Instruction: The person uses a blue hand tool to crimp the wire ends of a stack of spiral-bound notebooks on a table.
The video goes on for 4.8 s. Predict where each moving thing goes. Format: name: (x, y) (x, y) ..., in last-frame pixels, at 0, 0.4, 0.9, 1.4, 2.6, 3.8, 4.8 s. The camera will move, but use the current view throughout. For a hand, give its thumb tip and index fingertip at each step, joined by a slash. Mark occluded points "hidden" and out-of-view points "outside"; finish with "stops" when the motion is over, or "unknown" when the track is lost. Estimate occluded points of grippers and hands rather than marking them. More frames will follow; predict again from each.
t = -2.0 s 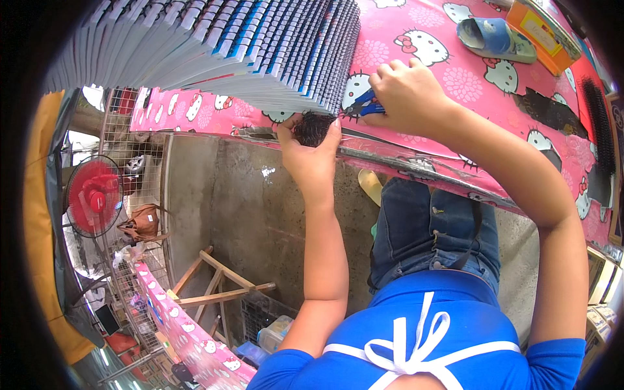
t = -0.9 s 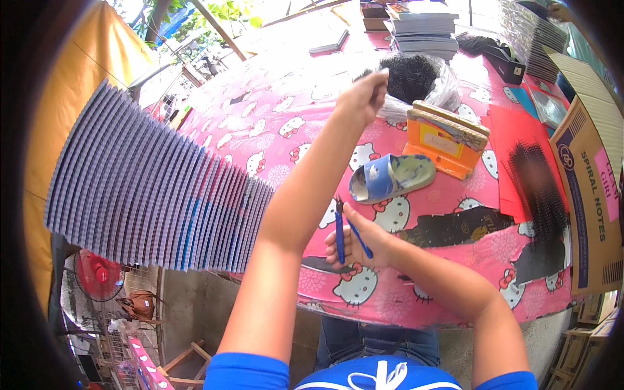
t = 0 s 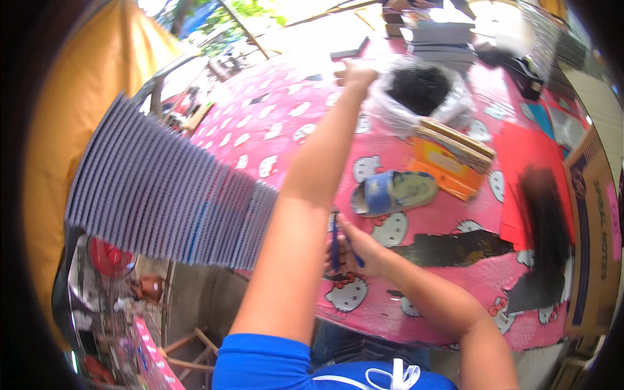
blue-handled pliers: (339, 242) (355, 232) (140, 199) (104, 184) (116, 194) (124, 202) (129, 219)
left hand: (375, 75)/(351, 64) (224, 241)/(213, 139) (87, 130)/(108, 125) (89, 141)/(108, 147) (86, 143)/(110, 167) (79, 143)/(118, 153) (91, 156)/(115, 175)
right hand: (346, 211)/(327, 248) (357, 214)/(343, 239) (143, 222)/(144, 189) (101, 199)/(112, 173) (121, 208)/(112, 177) (124, 215)/(128, 185) (134, 232)/(125, 199)

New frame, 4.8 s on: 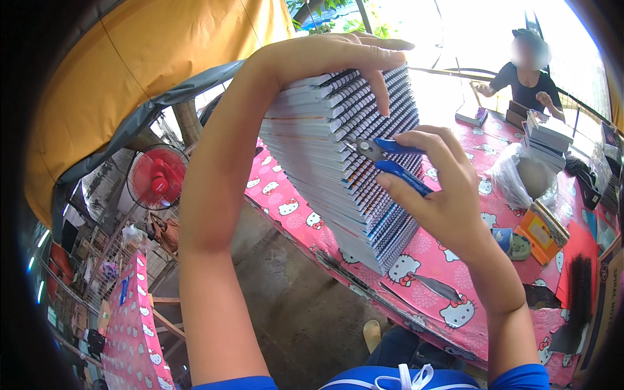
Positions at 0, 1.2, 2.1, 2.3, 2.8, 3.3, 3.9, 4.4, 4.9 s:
blue-handled pliers: (388, 157) (381, 176) (394, 191) (380, 192) (404, 188) (390, 202) (392, 211) (380, 210) (390, 216)
left hand: (399, 64)/(369, 102) (403, 74)/(370, 104) (403, 76)/(379, 103) (397, 72)/(379, 103) (400, 76)/(385, 104) (394, 73)/(380, 98) (394, 75)/(381, 100) (378, 70)/(372, 97) (383, 69)/(378, 95)
right hand: (382, 174)/(403, 136) (385, 184)/(390, 175) (383, 209)/(402, 178) (382, 200)/(389, 189) (400, 211)/(413, 176) (396, 196)/(389, 201) (395, 197)/(383, 213) (388, 217)/(387, 208) (388, 226)/(397, 202)

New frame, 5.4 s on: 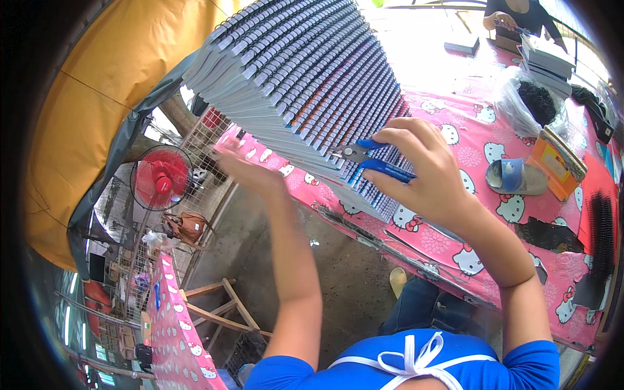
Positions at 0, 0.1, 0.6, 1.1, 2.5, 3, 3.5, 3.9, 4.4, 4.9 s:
blue-handled pliers: (372, 157) (365, 157) (372, 163) (382, 164) (378, 183) (379, 178) (384, 185) (386, 188) (389, 196) (389, 187)
left hand: (229, 149)/(234, 138) (286, 176)/(295, 167) (327, 176)/(332, 175) (327, 177)/(333, 176) (324, 177)/(333, 174) (323, 178)/(332, 174) (324, 179)/(333, 175) (321, 180)/(332, 176) (323, 178)/(335, 176) (333, 173)/(333, 175)
right hand: (373, 170)/(382, 137) (366, 170)/(374, 138) (373, 175)/(381, 143) (379, 177)/(386, 147) (381, 176)/(379, 180) (379, 186)/(385, 166) (384, 198)/(394, 167) (385, 198)/(391, 183) (385, 190)/(390, 195) (388, 201)/(392, 176)

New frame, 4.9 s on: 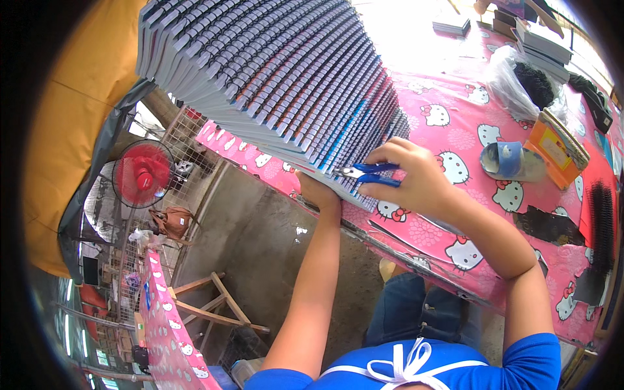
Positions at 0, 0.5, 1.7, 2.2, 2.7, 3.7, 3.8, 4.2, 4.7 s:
blue-handled pliers: (370, 174) (370, 179) (369, 184) (376, 181) (379, 188) (383, 187) (378, 186) (370, 190) (381, 202)
right hand: (369, 190)/(372, 162) (369, 171)/(378, 181) (368, 196)/(375, 172) (376, 193)/(382, 164) (377, 199)/(383, 170) (382, 199)/(386, 173) (379, 198)/(384, 170) (375, 199)/(381, 189) (374, 199)/(385, 199)

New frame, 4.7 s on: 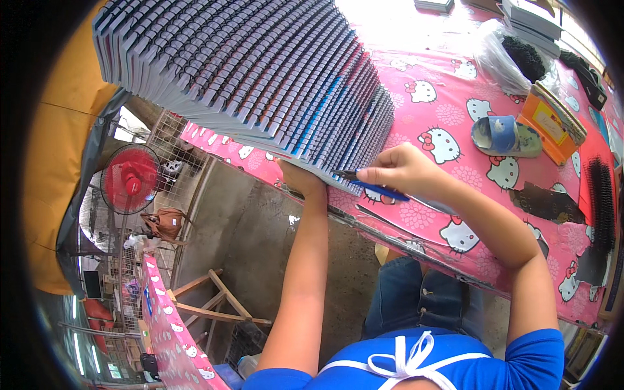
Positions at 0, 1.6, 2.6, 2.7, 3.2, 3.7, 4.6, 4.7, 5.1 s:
blue-handled pliers: (369, 183) (373, 181) (376, 182) (380, 181) (377, 183) (380, 195) (380, 186) stops
left hand: (300, 144)/(290, 145) (291, 147)/(288, 150) (293, 147)/(290, 151) (295, 147)/(289, 151) (295, 147)/(287, 148) (297, 147)/(288, 147) (292, 147)/(289, 145) (284, 152)/(282, 150) (283, 152)/(287, 150)
right hand: (360, 180)/(373, 180) (374, 194)/(377, 166) (376, 193)/(383, 166) (375, 192)/(384, 171) (381, 192)/(384, 165) (373, 190)/(389, 191) (383, 197)/(386, 171) (378, 199)/(386, 180) (384, 201)/(388, 179)

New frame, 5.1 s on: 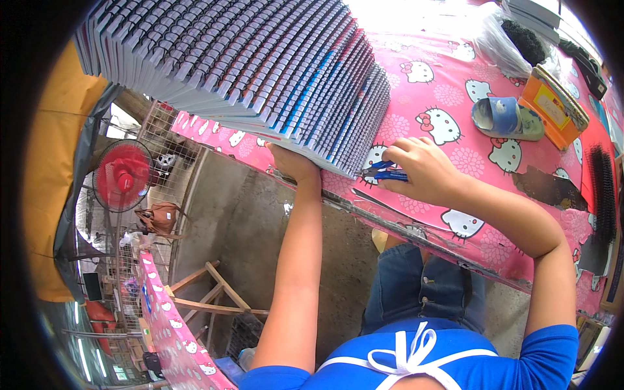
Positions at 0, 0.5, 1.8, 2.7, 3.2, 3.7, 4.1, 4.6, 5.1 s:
blue-handled pliers: (383, 171) (380, 168) (376, 174) (373, 173) (388, 171) (431, 157) (466, 147) stops
tall stack of spiral notebooks: (253, 66) (253, 66) (253, 66) (253, 66) (253, 66) (253, 66) (264, 69) (268, 74) (327, 23)
left hand: (277, 135)/(282, 134) (281, 132)/(282, 131) (285, 131)/(281, 131) (281, 132)/(285, 134) (286, 131)/(285, 130) (281, 135)/(288, 132) (273, 140)/(293, 131) (284, 139)/(298, 128) (352, 152)/(353, 154)
right hand: (383, 184)/(387, 161) (378, 177)/(390, 166) (381, 180)/(389, 171) (379, 177)/(394, 174) (390, 185)/(390, 159) (382, 177)/(399, 167) (391, 118)/(395, 113) (372, 82)/(358, 99) (395, 43)/(380, 54)

